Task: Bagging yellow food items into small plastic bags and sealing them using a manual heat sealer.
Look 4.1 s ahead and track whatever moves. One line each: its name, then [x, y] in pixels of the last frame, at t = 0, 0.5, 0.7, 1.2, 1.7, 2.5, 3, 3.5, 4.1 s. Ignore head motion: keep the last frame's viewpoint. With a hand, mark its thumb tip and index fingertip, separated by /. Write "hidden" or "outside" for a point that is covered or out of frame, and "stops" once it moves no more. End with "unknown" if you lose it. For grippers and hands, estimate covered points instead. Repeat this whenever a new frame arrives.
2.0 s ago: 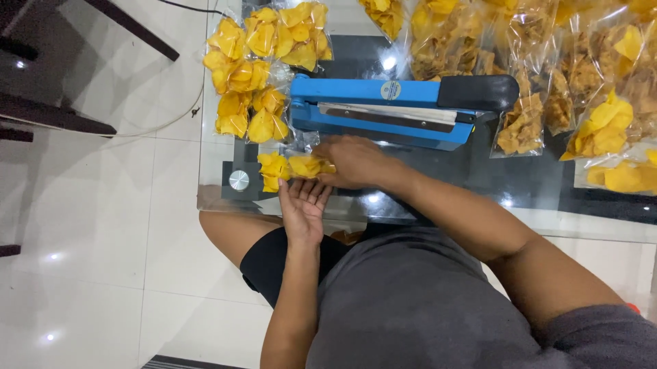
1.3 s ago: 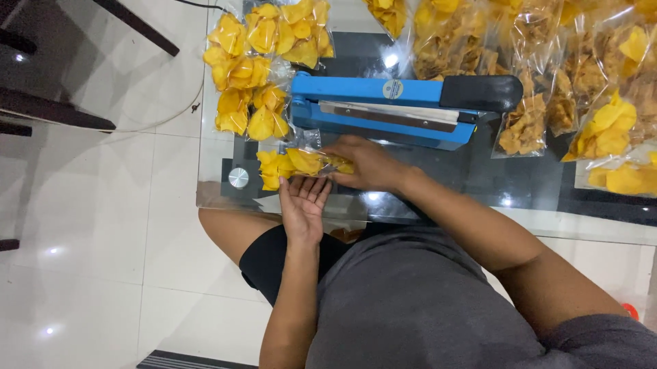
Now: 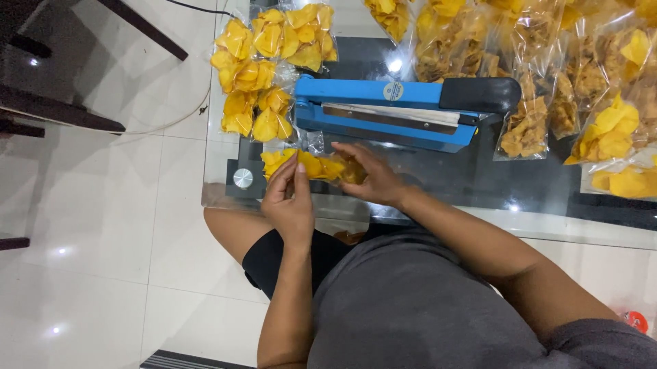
small clear bag of yellow chips: [344, 169] [353, 156] [357, 154] [365, 156] [378, 181] [380, 183] [383, 196] [383, 192] [388, 178]
few loose yellow chips: [307, 164] [294, 161] stops
left hand: [300, 165]/[298, 159] [280, 158]/[279, 158] [285, 161]/[275, 155] [367, 188]/[345, 150] [367, 205]/[367, 167] [389, 211]/[377, 165] [379, 215]/[379, 174] [379, 211]/[379, 165] [378, 202]/[372, 156]
right hand: [338, 186]/[331, 146] [343, 168]/[361, 125] [346, 165]/[367, 123] [355, 185]/[398, 114] [399, 179]/[390, 166] [406, 185]/[391, 179] [416, 190]/[410, 184] [428, 192]/[406, 179] [428, 167]/[411, 156]

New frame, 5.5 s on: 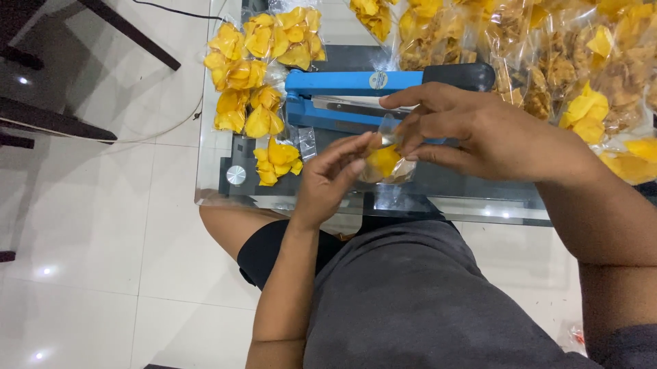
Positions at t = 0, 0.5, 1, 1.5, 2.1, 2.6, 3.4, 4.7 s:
small clear bag of yellow chips: [386, 161] [376, 145] [386, 156] [383, 156] [369, 157] [378, 169] [385, 152] [383, 136]
left hand: [365, 166]/[368, 133] [347, 145]/[353, 138] [354, 150]/[357, 146] [349, 148]/[351, 146] [346, 143]/[344, 140] [348, 147]/[350, 141] [368, 115]/[362, 114] [383, 152]/[360, 119]
right hand: [417, 161]/[400, 151] [428, 147]/[419, 133] [421, 155]/[413, 144] [425, 143]/[419, 135] [392, 154]/[395, 133] [405, 137]/[403, 140] [413, 132]/[410, 124] [430, 115]/[428, 110]

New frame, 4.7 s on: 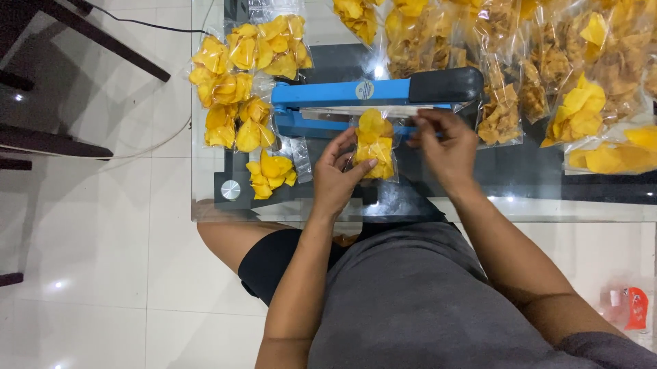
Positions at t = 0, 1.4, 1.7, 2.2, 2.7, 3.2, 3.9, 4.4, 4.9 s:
right hand: [421, 119]/[419, 115] [414, 73]/[411, 64] [412, 74]/[409, 65] [412, 75]/[408, 67] [411, 76]/[410, 62] [520, 59]/[513, 60] [411, 111]/[412, 104] [411, 112]/[401, 136] [414, 112]/[413, 122]

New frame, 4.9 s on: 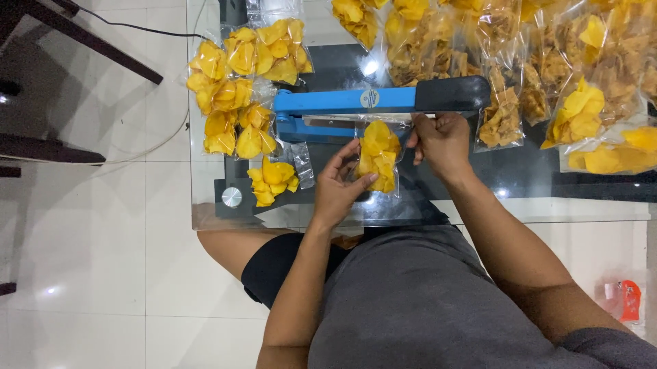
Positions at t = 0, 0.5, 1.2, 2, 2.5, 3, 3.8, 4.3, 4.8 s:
small clear bag of yellow chips: [379, 155] [384, 184] [387, 200] [385, 200] [385, 197] [388, 200] [385, 198] [396, 197] [385, 196]
left hand: [377, 177]/[356, 141] [382, 213]/[360, 173] [378, 190]/[366, 170] [373, 178]/[375, 176] [373, 175]/[377, 173] [374, 180]/[373, 177] [379, 181]/[365, 180] [379, 173]/[387, 168] [379, 183]/[371, 179]
right hand: [418, 117]/[416, 126] [418, 152]/[419, 143] [386, 201]/[386, 182] [393, 177]/[388, 175] [399, 173]/[392, 168] [402, 174]/[400, 144] [400, 171]/[403, 169] [396, 166]/[391, 165] [392, 175]/[392, 171]

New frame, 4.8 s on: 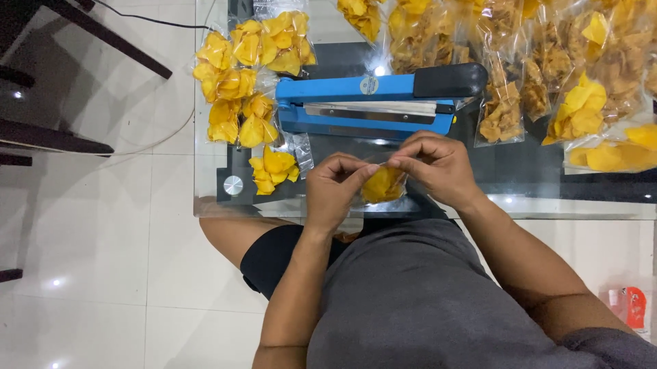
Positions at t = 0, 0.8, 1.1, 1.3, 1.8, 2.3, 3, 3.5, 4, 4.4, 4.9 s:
small clear bag of yellow chips: [383, 182] [353, 187] [325, 183] [297, 176] [225, 104] [255, 69] [259, 82] stops
small clear bag of yellow chips: [578, 109] [578, 109] [578, 109] [578, 109] [578, 109] [578, 109] [578, 109] [581, 107] [573, 110] [592, 89] [428, 163]
left hand: [377, 169]/[369, 166] [331, 167]/[325, 173] [285, 169]/[291, 175] [304, 190]/[289, 186] [239, 125]/[208, 122] [266, 87]/[240, 79] [358, 175]/[344, 158] [348, 173]/[350, 186] [349, 173]/[343, 193] [339, 162]/[347, 176] [411, 153]/[403, 120]
right hand: [390, 162]/[390, 158] [367, 189]/[365, 166] [331, 200]/[332, 179] [313, 201]/[312, 176] [335, 188]/[329, 158] [379, 177]/[375, 156] [505, 113]/[510, 115] [583, 99]/[619, 88] [594, 86]/[606, 100] [655, 68]/[655, 79] [438, 128]/[463, 141]

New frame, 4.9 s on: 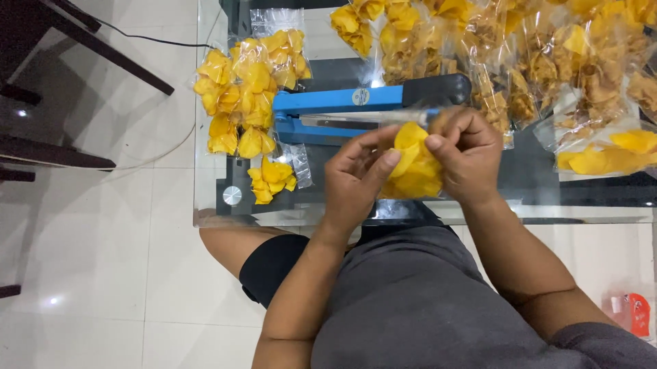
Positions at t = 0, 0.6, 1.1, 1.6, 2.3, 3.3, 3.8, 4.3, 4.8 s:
small clear bag of yellow chips: [413, 164] [328, 182] [320, 181] [322, 181] [348, 174] [354, 179] [357, 174] [362, 181] [367, 181]
left hand: [399, 157]/[390, 126] [327, 181]/[319, 168] [281, 193]/[298, 182] [299, 183]/[292, 175] [257, 177]/[254, 181] [350, 168]/[341, 157] [328, 161]/[334, 160] [331, 158]/[331, 157] [359, 152]/[357, 155]
right hand: [425, 133]/[449, 145] [332, 196]/[329, 172] [320, 186]/[322, 168] [327, 197]/[319, 174] [351, 182]/[347, 161] [366, 152]/[360, 149] [378, 144]/[368, 145] [374, 145]/[367, 148] [381, 145]/[372, 150]

